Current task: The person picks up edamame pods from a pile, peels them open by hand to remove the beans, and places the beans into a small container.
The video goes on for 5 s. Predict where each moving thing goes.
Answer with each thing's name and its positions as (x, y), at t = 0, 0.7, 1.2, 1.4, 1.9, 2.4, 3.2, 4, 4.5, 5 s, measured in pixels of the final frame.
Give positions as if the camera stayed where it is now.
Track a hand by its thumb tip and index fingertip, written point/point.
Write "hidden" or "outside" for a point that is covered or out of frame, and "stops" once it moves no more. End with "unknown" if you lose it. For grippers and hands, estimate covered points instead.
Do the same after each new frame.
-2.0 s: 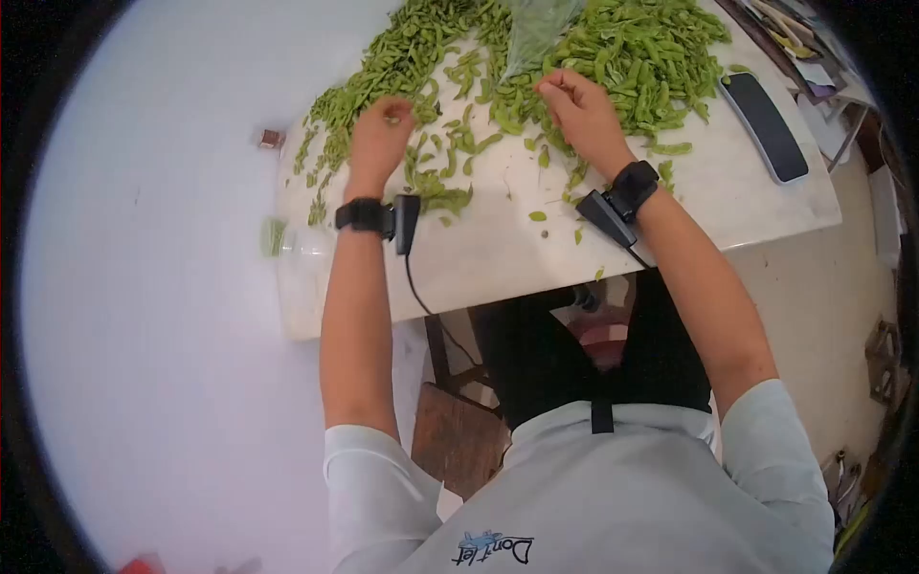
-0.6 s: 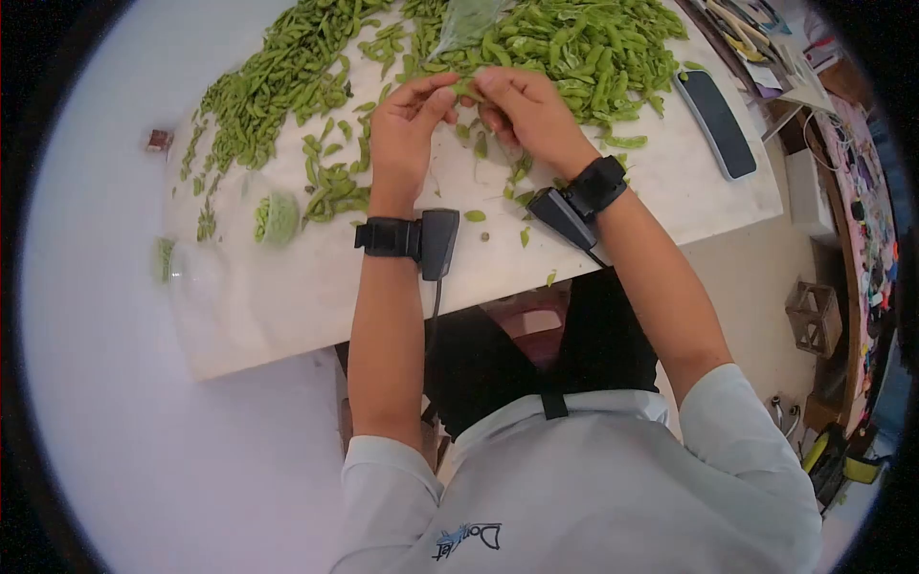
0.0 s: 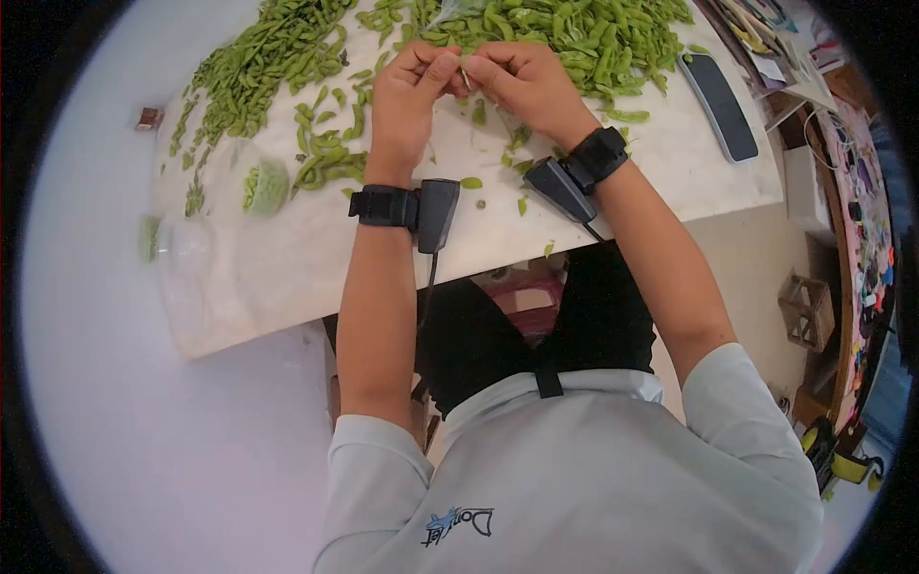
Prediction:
green edamame pod: (462, 69) (469, 61) (490, 25) (461, 53) (464, 61) (466, 68) (466, 74) (469, 75) (467, 70) (468, 66)
left hand: (449, 56)/(459, 56) (462, 59)/(458, 74) (455, 58)/(457, 43) (449, 56)/(449, 45) (468, 75)/(458, 48) (464, 82)/(458, 63) (459, 86)/(457, 65) (459, 82)/(456, 73) (467, 83)/(461, 61) (464, 75)/(457, 61)
right hand: (467, 67)/(472, 86) (476, 57)/(479, 58) (499, 27)/(491, 35) (474, 53)/(472, 56) (470, 59)/(471, 61) (472, 70)/(467, 72) (473, 77)/(473, 76) (477, 73)/(464, 69) (475, 65)/(464, 66) (474, 57)/(466, 66)

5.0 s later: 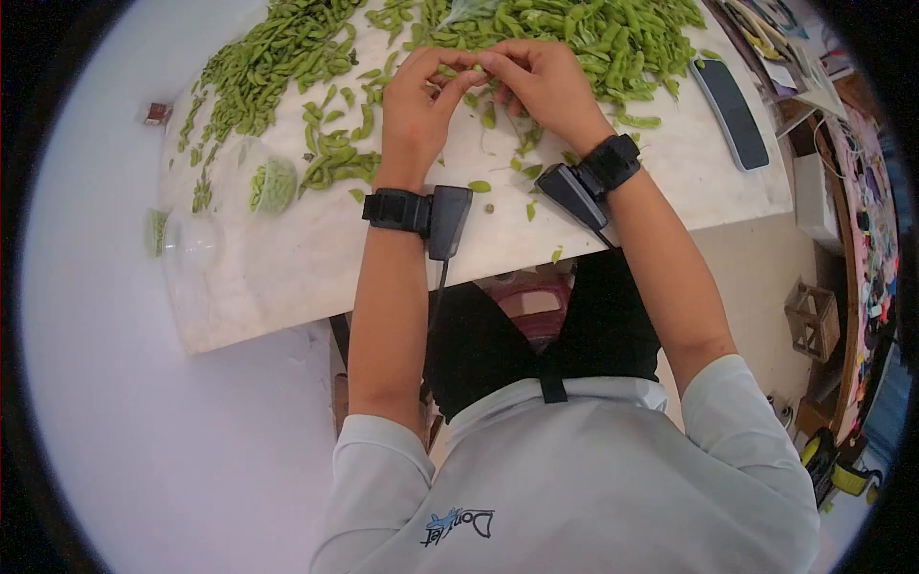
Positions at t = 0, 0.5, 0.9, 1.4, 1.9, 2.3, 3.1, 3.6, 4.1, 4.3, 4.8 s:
green edamame pod: (478, 67) (478, 63) (481, 61) (481, 63) (478, 63) (479, 65) (486, 68) (529, 43) hidden hidden hidden
left hand: (474, 77)/(467, 62) (470, 70)/(464, 59) (476, 75)/(468, 64) (482, 78)/(472, 58) (468, 73)/(467, 62) (473, 74)/(470, 56) (481, 75)/(484, 57) (380, 49)/(373, 45) (195, 173)/(204, 174) (221, 98)/(246, 104) (400, 17)/(410, 7)
right hand: (484, 59)/(477, 67) (486, 57)/(478, 61) (488, 55)/(477, 59) (490, 57)/(482, 69) (488, 68)/(472, 66) (490, 69)/(474, 64) (491, 70)/(486, 70) (537, 30)/(534, 8) (519, 41)/(505, 30) (523, 47)/(504, 31) (517, 47)/(501, 40)

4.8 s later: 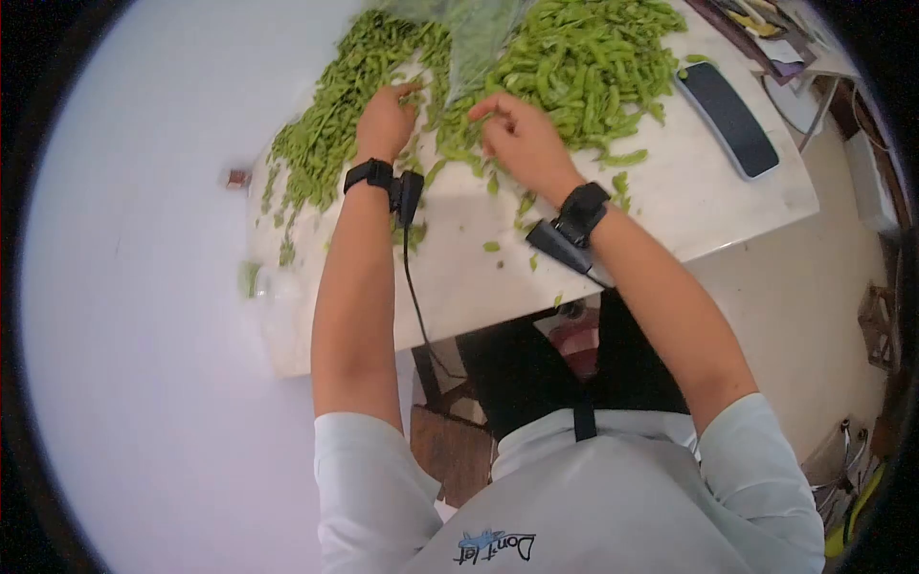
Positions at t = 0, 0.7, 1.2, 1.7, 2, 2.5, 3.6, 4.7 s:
green edamame pod: hidden (426, 104) (439, 140) (450, 141) (458, 140) (462, 143) (451, 144) hidden
left hand: (410, 105)/(417, 93) (414, 108)/(419, 94) (439, 140)/(443, 123) (456, 140)/(456, 125) (453, 144)/(452, 141) (458, 144)/(461, 131) (454, 150)/(451, 132) (443, 141)/(457, 148)
right hand: (489, 125)/(477, 120) (468, 127)/(469, 129) (450, 146)/(464, 174) (456, 146)/(475, 166) (460, 154)/(481, 162) (461, 152)/(474, 159) (451, 149)/(458, 166) (454, 145)/(471, 163)

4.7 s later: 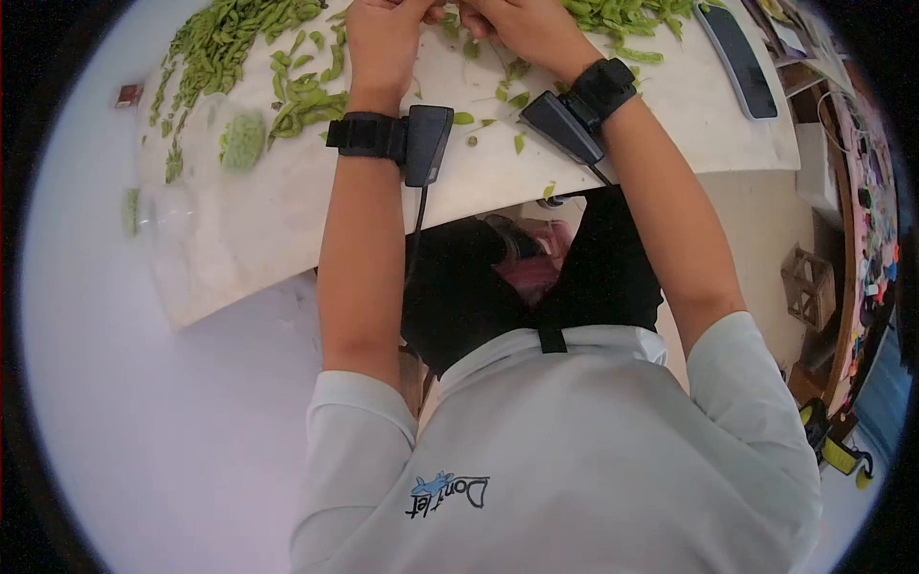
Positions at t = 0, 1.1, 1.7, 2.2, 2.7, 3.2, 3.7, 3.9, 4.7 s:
right hand: outside/(468, 7) outside/(464, 17) outside outside outside outside outside outside outside/(466, 2)

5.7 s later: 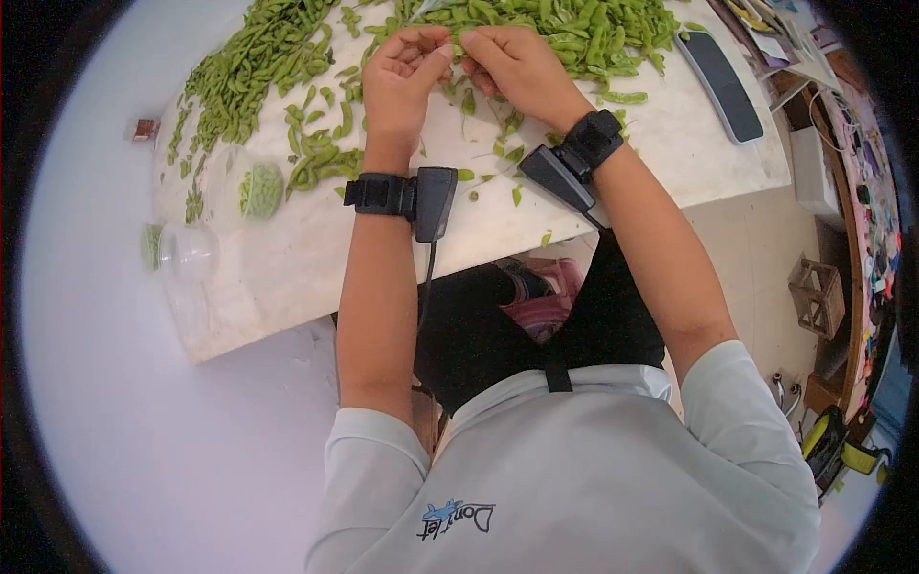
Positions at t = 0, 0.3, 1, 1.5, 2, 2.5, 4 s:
left hand: (447, 49)/(445, 33) (452, 51)/(453, 37) (461, 58)/(455, 41) (464, 60)/(457, 43) (454, 51)/(456, 44) (455, 48)/(455, 36) (368, 35)/(375, 26)
right hand: (464, 41)/(471, 75) (467, 35)/(478, 57) (466, 38)/(482, 58) (465, 39)/(481, 56) (466, 37)/(479, 62) (465, 33)/(481, 67) (460, 37)/(458, 31)

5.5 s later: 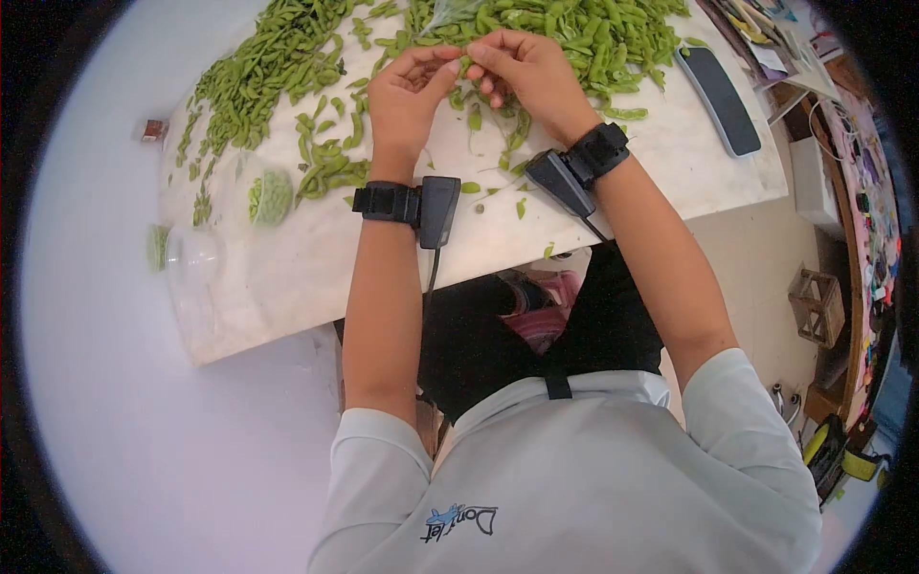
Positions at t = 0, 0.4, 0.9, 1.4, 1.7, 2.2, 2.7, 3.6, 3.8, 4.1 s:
green edamame pod: (464, 63) (462, 66) (457, 64) (461, 66) (465, 68) (467, 62) (485, 41) hidden hidden hidden
left hand: (452, 65)/(452, 50) (453, 66)/(451, 57) (448, 69)/(441, 60) (457, 72)/(447, 61) (458, 71)/(448, 61) (458, 69)/(457, 58) (389, 45)/(390, 41) (364, 90)/(365, 73) (361, 88)/(359, 76) (361, 79)/(356, 71)
right hand: (473, 50)/(465, 61) (473, 53)/(465, 65) (463, 64)/(462, 75) (465, 68)/(463, 74) (469, 72)/(463, 74) (472, 67)/(470, 71) (496, 40)/(493, 31) (501, 27)/(493, 49) (493, 33)/(486, 47) (490, 37)/(482, 45)

